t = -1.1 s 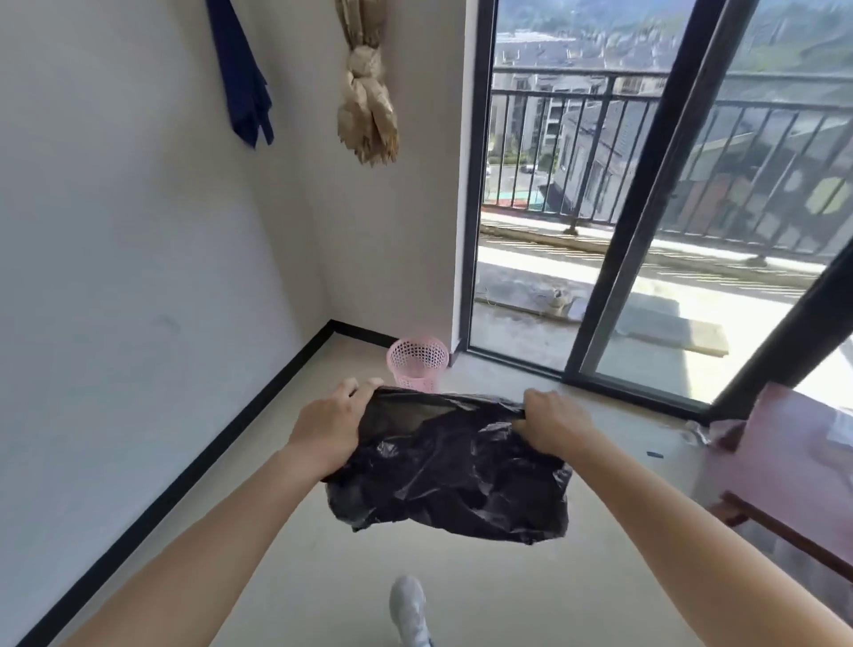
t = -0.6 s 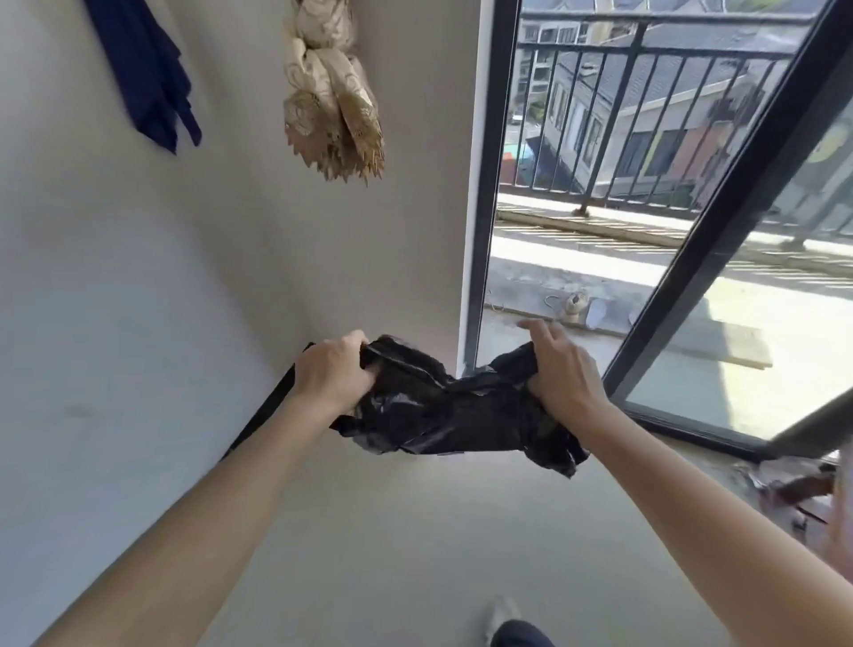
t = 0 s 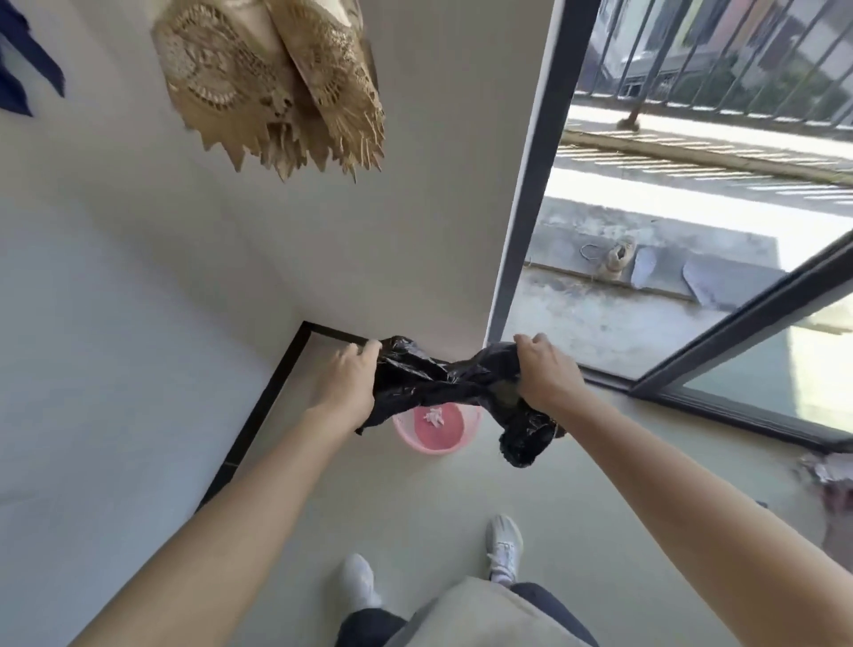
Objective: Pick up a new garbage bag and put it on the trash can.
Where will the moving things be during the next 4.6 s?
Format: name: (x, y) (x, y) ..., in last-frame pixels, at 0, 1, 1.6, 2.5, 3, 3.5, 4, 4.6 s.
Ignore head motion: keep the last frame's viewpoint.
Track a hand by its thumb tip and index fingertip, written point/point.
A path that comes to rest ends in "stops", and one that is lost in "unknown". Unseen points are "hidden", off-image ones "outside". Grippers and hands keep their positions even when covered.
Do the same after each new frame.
black garbage bag: (453, 386) (440, 409) (439, 422) (444, 409) (425, 418) (426, 416) (436, 408) (443, 406)
left hand: (349, 382)/(374, 346) (410, 414)/(423, 405) (420, 419)/(422, 413) (419, 377)/(409, 369) (403, 363)/(400, 376) (396, 376)/(398, 379) (401, 387)/(402, 392) (422, 373)/(435, 360)
right hand: (527, 372)/(520, 350) (456, 421)/(446, 411) (444, 427)/(454, 426) (465, 389)/(472, 372) (431, 448)/(433, 451) (442, 394)/(433, 379) (446, 368)/(440, 362) (462, 369)/(454, 364)

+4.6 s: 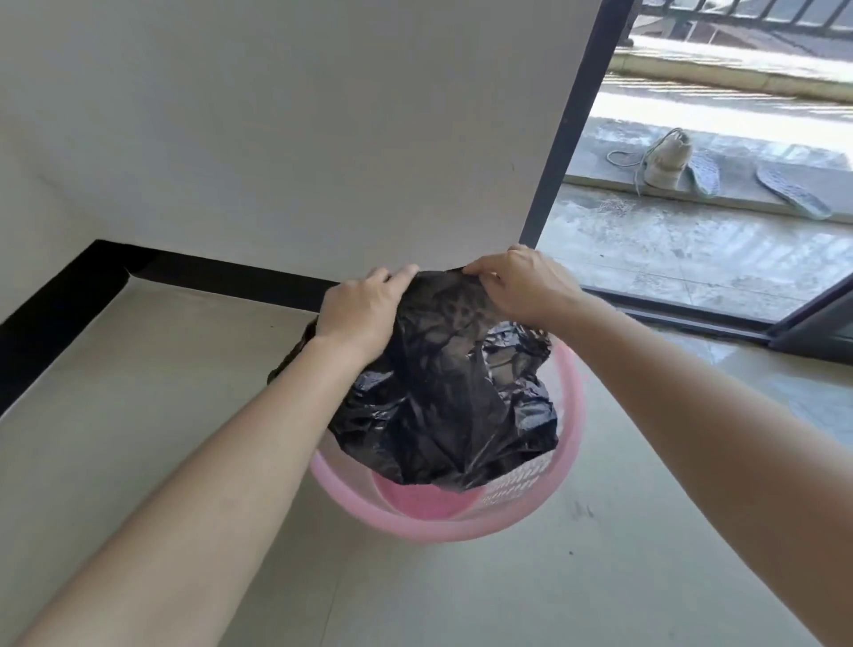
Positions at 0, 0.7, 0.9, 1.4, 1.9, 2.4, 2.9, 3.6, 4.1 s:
black garbage bag: (440, 380) (392, 363) (390, 367) (364, 370) (312, 351) (325, 339) (309, 294) (366, 312) (378, 316)
pink perforated trash can: (444, 440) (394, 422) (381, 430) (358, 430) (347, 417) (311, 397) (343, 394) (383, 370) (381, 381)
left hand: (378, 293)/(410, 258) (305, 296)/(329, 256) (301, 292)/(329, 251) (282, 301)/(304, 259) (489, 372)/(439, 332) (406, 422)/(426, 437) (414, 343)/(391, 315) (359, 423)/(376, 404) (307, 322)/(283, 277)
right hand: (489, 265)/(462, 264) (501, 301)/(510, 314) (511, 304)/(505, 311) (479, 311)/(458, 308) (472, 323)/(452, 328) (476, 370)/(463, 377) (435, 322)/(430, 343) (487, 342)/(471, 341) (518, 299)/(517, 300)

